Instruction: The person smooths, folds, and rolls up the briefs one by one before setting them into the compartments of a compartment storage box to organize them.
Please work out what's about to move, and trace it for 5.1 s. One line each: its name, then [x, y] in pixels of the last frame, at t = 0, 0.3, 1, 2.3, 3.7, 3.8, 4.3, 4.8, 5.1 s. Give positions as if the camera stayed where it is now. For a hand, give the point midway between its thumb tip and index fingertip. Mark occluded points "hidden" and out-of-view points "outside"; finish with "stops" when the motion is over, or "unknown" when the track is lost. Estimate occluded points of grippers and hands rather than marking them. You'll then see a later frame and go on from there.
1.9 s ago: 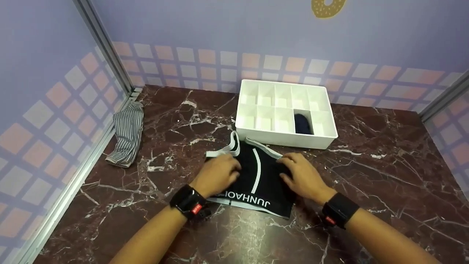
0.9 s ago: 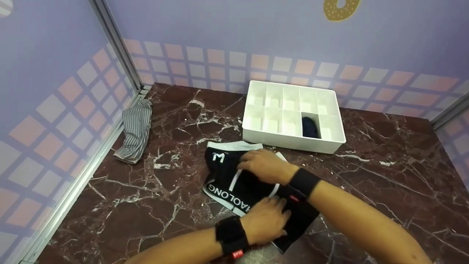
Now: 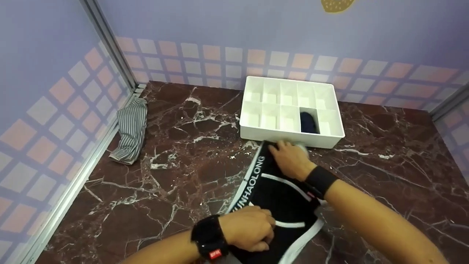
black boxer briefs with white trim: [277, 202] [274, 199] [280, 191] stops
left hand: [263, 242] [248, 214] [238, 174] [222, 180] [268, 229] [267, 232] [291, 236] [293, 248] [275, 229]
right hand: [272, 150] [309, 161] [322, 175] [266, 160] [260, 165] [260, 165] [289, 162] [308, 158] [285, 154]

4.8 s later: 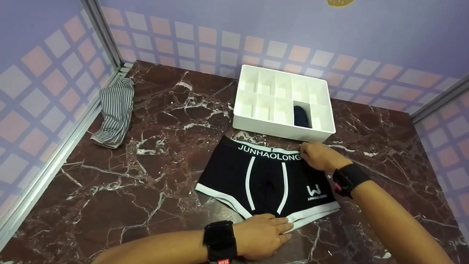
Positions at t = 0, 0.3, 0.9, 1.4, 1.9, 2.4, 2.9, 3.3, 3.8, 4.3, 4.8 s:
black boxer briefs with white trim: [267, 182] [268, 181] [266, 186] [267, 187] [274, 182] [296, 180] [299, 169] [302, 175] [303, 181] [301, 187] [298, 191]
left hand: [281, 238] [265, 219] [203, 179] [198, 183] [228, 179] [286, 183] [325, 190] [334, 199] [313, 212] [290, 217] [268, 212]
right hand: [299, 152] [277, 146] [218, 137] [227, 137] [244, 129] [274, 127] [312, 134] [318, 144] [314, 149] [281, 158] [288, 160]

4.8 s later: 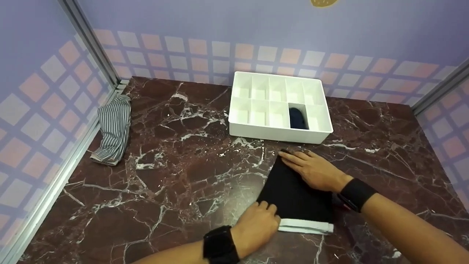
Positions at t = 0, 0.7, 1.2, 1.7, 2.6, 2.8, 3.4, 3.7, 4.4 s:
black boxer briefs with white trim: [299, 194] [273, 178] [270, 179] [269, 185] [271, 192] [271, 194] [272, 192] [272, 190] [270, 183]
left hand: [269, 218] [249, 177] [249, 175] [248, 187] [240, 212] [238, 215] [238, 194] [239, 182] [240, 161]
right hand: [287, 163] [295, 164] [286, 175] [288, 190] [291, 226] [295, 225] [298, 201] [298, 192] [292, 167]

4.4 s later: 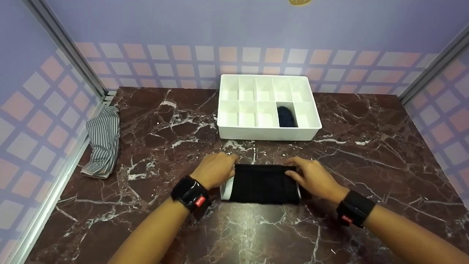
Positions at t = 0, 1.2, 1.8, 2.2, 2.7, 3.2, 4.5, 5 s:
left hand: [231, 164] [236, 176] unknown
right hand: [284, 165] [277, 180] [281, 184] [278, 179] [282, 184] [282, 168] [271, 191] [278, 209]

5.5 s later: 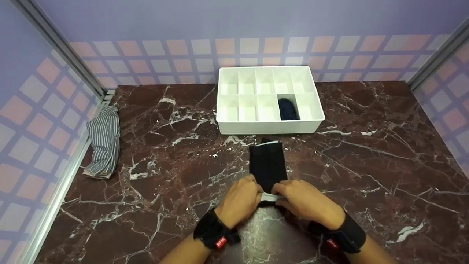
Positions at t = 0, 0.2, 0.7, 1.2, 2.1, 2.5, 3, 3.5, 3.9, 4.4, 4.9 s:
black boxer briefs with white trim: [268, 173] [268, 172] [268, 172] [268, 170] [268, 174] [267, 173] [268, 173] [266, 181] [265, 183] [267, 182] [268, 188]
right hand: [273, 197] [272, 192] [274, 190] [269, 191] [273, 189] [274, 184] [273, 188] [271, 193] [272, 191] [272, 184] [271, 194]

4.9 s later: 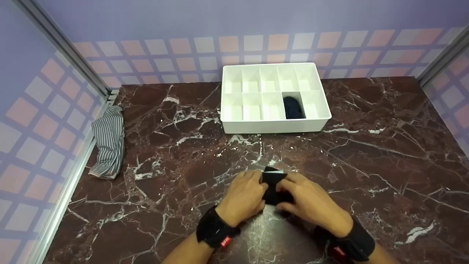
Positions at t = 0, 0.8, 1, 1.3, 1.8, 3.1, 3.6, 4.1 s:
black boxer briefs with white trim: [273, 188] [275, 195] [276, 194] [276, 196] [278, 194] [286, 119] [273, 96] [268, 102]
left hand: [261, 190] [264, 191] [264, 189] [264, 188] [266, 187] [257, 166] [258, 171] [257, 172]
right hand: [276, 194] [280, 188] [280, 186] [275, 193] [278, 185] [284, 123] [268, 101] [265, 105]

